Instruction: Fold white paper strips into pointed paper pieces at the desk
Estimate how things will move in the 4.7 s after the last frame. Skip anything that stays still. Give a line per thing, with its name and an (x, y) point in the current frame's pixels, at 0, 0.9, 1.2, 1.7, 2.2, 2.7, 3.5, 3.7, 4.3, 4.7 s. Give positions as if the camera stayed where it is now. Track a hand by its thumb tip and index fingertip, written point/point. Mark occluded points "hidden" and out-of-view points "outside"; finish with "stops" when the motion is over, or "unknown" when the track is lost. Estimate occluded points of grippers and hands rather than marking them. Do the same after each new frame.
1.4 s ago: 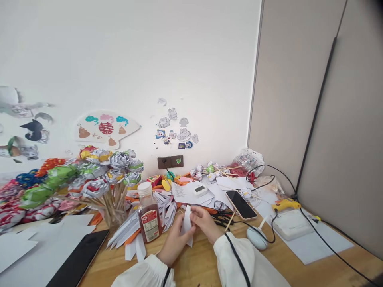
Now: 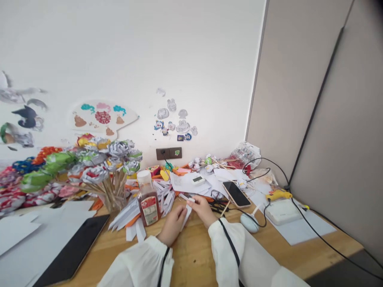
white folded paper strip: (187, 214) (185, 217) (187, 216) (186, 216) (188, 212) (187, 211) (186, 211) (186, 211) (189, 207) (181, 207)
left hand: (190, 209)/(189, 218) (189, 209)/(189, 218) (192, 218)/(191, 219) (190, 214)/(188, 220) (190, 222)/(190, 221) (188, 225)/(188, 221) (189, 226)/(191, 220) (190, 225)/(190, 220) (189, 211)/(185, 220) (186, 208)/(189, 220)
right hand: (188, 202)/(189, 207) (189, 201)/(189, 208) (190, 200)/(190, 207) (188, 203)/(188, 205) (187, 206)/(189, 208) (184, 215)/(184, 210) (189, 201)/(187, 209) (192, 199)/(192, 209) (195, 194)/(196, 205) (189, 203)/(190, 213)

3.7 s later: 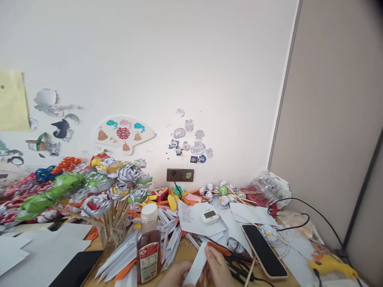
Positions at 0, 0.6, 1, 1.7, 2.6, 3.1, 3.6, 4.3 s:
white folded paper strip: (197, 265) (201, 259) (190, 257) (186, 247) (200, 259) (201, 261) stops
left hand: outside/(202, 286) (200, 268)/(194, 279) (196, 263)/(199, 280) (195, 258)/(195, 271) (198, 264)/(198, 283) (201, 267)/(199, 283) (201, 268)/(198, 282) (203, 283)/(199, 284)
right hand: (205, 247)/(204, 261) (210, 240)/(210, 256) (201, 254)/(202, 269) (198, 264)/(193, 262) (198, 259)/(199, 258) (196, 261)/(196, 266) (197, 261)/(198, 268) (200, 254)/(202, 270)

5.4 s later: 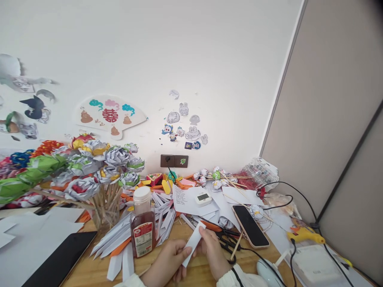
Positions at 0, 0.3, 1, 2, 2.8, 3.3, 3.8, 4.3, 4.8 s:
white folded paper strip: (193, 243) (192, 242) (192, 239) (192, 239) (186, 233) (184, 227) (184, 224) (186, 223) (189, 227)
left hand: (195, 245)/(192, 259) (194, 244)/(190, 257) (196, 254)/(195, 257) (195, 250)/(186, 254) (188, 234)/(192, 248) (189, 238)/(195, 233) (187, 235)/(191, 234) (184, 232)/(187, 240) (189, 237)/(192, 246)
right hand: (201, 225)/(194, 237) (198, 226)/(197, 243) (196, 228)/(197, 248) unknown

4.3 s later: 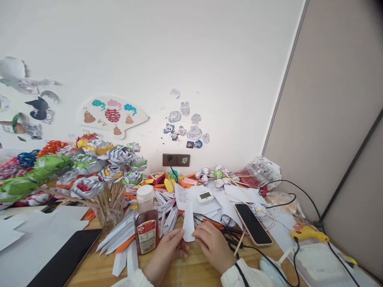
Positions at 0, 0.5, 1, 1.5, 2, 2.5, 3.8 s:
white folded paper strip: (189, 222) (192, 225) (192, 225) (191, 225) (192, 226) (191, 229) (195, 252)
left hand: (186, 230)/(190, 238) (191, 235)/(195, 244) (198, 244)/(199, 242) (198, 245)/(197, 238) (199, 247)/(197, 236) (197, 249)/(195, 242) (189, 233)/(186, 243)

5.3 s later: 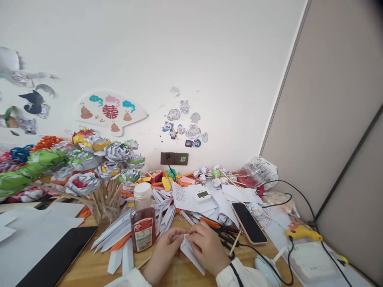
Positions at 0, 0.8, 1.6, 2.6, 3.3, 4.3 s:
white folded paper strip: (191, 254) (196, 262) (189, 264) (190, 265) (194, 242) (188, 231)
left hand: (188, 235)/(189, 234) (189, 234)/(186, 244) (187, 235)/(184, 246) (188, 236)/(185, 244) (196, 243)/(192, 252) (192, 239)/(191, 236)
right hand: (192, 239)/(185, 242) (191, 240)/(191, 242) (190, 239)/(192, 245) (192, 239)/(196, 249) (199, 221)/(198, 231) (192, 242)/(190, 238)

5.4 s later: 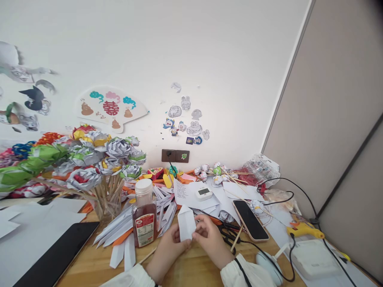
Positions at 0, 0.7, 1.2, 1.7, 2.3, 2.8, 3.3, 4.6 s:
white folded paper strip: (186, 224) (191, 255) (190, 244) (191, 248) (189, 250) (187, 253) (192, 255) (191, 232)
left hand: (195, 242)/(193, 225) (196, 239)/(191, 244) (193, 231)/(190, 234) (190, 229)/(187, 240) (190, 230)/(190, 233) (192, 234)/(191, 236) (193, 233)/(187, 240) (185, 226)/(186, 224)
right hand: (195, 234)/(194, 221) (196, 233)/(192, 223) (195, 231)/(191, 230) (196, 233)/(186, 223) (198, 237)/(185, 226) (193, 234)/(193, 239) (196, 232)/(194, 240) (199, 226)/(197, 224)

